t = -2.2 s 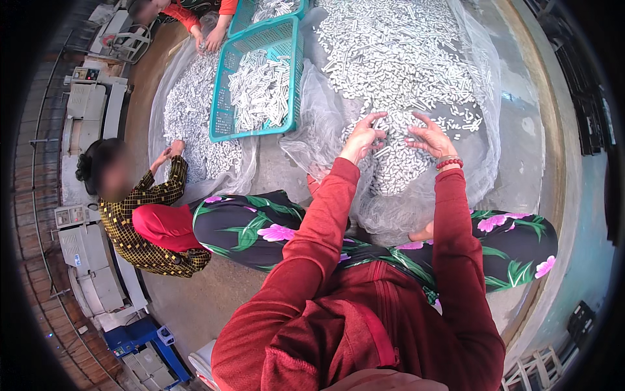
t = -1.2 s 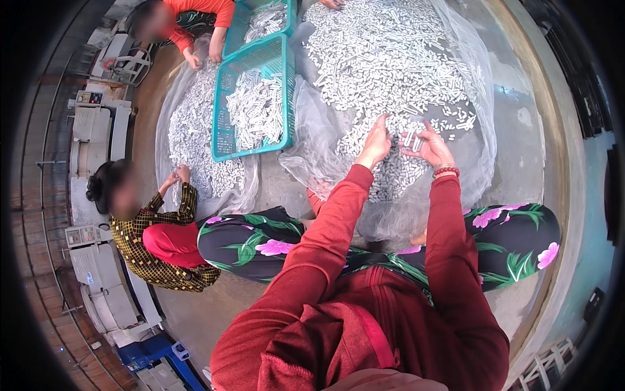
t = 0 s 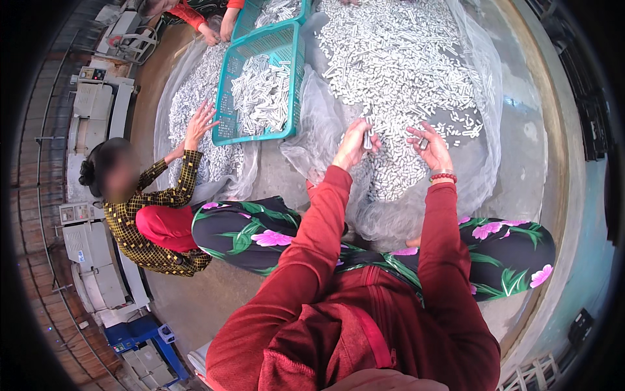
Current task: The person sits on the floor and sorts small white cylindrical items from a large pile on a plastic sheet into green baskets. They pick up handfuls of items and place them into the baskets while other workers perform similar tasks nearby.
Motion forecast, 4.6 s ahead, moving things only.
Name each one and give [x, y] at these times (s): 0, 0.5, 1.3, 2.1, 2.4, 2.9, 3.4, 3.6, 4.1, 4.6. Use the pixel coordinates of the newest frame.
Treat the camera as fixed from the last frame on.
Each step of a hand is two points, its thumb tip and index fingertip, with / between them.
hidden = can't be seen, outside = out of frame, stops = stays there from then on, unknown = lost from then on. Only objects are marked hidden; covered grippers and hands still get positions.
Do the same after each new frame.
handful of white cylindrical pieces: [423, 143] [435, 116] [423, 143] [383, 135] hidden hidden hidden hidden hidden hidden
left hand: [370, 125]/[372, 127] [391, 143]/[379, 136] [383, 133]/[376, 129] [360, 116]/[379, 113] [254, 84]/[277, 81] [340, 158]/[342, 157] [384, 144]/[372, 127] [415, 159]/[410, 136] [367, 141]/[379, 131] [393, 193]/[402, 188]
right hand: [421, 132]/[421, 122] [430, 114]/[440, 109] [420, 133]/[417, 128] [396, 122]/[401, 95] [409, 135]/[413, 119] [391, 145]/[392, 122] [431, 146]/[433, 123] [425, 146]/[423, 121] [428, 132]/[428, 113] [431, 154]/[440, 125]

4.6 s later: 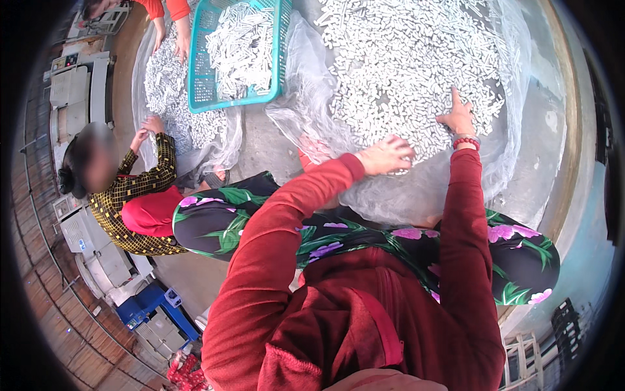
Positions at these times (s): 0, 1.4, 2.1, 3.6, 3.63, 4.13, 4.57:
left hand: [398, 161]/[409, 158] [353, 129]/[371, 117] [378, 70]/[381, 63] [396, 106]/[394, 100] [404, 108]/[400, 102] [396, 112]/[388, 119] [403, 93]/[401, 94]
right hand: [443, 120]/[456, 89] [434, 128]/[437, 123] [414, 81]/[417, 66] [451, 112]/[458, 99] [453, 112]/[460, 100] [488, 95]/[498, 97] [439, 95]/[440, 92]

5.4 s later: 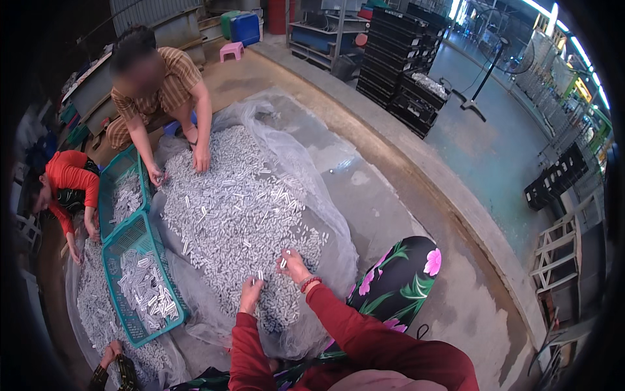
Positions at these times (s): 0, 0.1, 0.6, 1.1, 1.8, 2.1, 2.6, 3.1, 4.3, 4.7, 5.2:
handful of white cylindrical pieces: [258, 278] [251, 277] [239, 272] hidden hidden hidden hidden hidden hidden hidden hidden
handful of white cylindrical pieces: [284, 262] [282, 261] [266, 264] hidden hidden hidden hidden hidden hidden hidden hidden
left hand: [263, 282]/[261, 281] [259, 278]/[258, 277] [237, 270]/[239, 272] [232, 282]/[240, 276] [199, 253]/[202, 246] [255, 257]/[256, 250] [257, 261]/[252, 252] [254, 279]/[252, 274] [239, 282]/[236, 273] [241, 287]/[238, 283] [263, 293]/[259, 290]
right hand: [283, 254]/[282, 253] [276, 258]/[277, 253] [265, 266]/[261, 257] [252, 289]/[248, 278] [283, 253]/[290, 228] [257, 214]/[261, 191] [250, 224]/[255, 214] [257, 279]/[260, 265] [253, 268]/[249, 267] [288, 253]/[291, 250] [290, 282]/[293, 277]

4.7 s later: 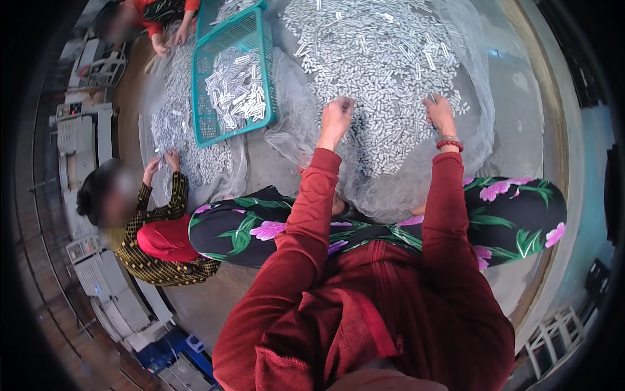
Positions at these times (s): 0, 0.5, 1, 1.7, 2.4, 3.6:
handful of white cylindrical pieces: hidden hidden hidden [358, 107] [340, 96] [349, 115]
handful of white cylindrical pieces: hidden hidden hidden hidden [420, 110] [406, 103]
left hand: [352, 110]/[350, 105] [372, 128]/[370, 122] [342, 130]/[334, 129] [366, 122]/[366, 121] [340, 92]/[347, 93] [346, 91]/[357, 101]
right hand: [420, 97]/[423, 97] [407, 130]/[411, 126] [401, 122]/[410, 115] [407, 120]/[417, 117] [421, 100]/[414, 103] [400, 104]/[401, 100]

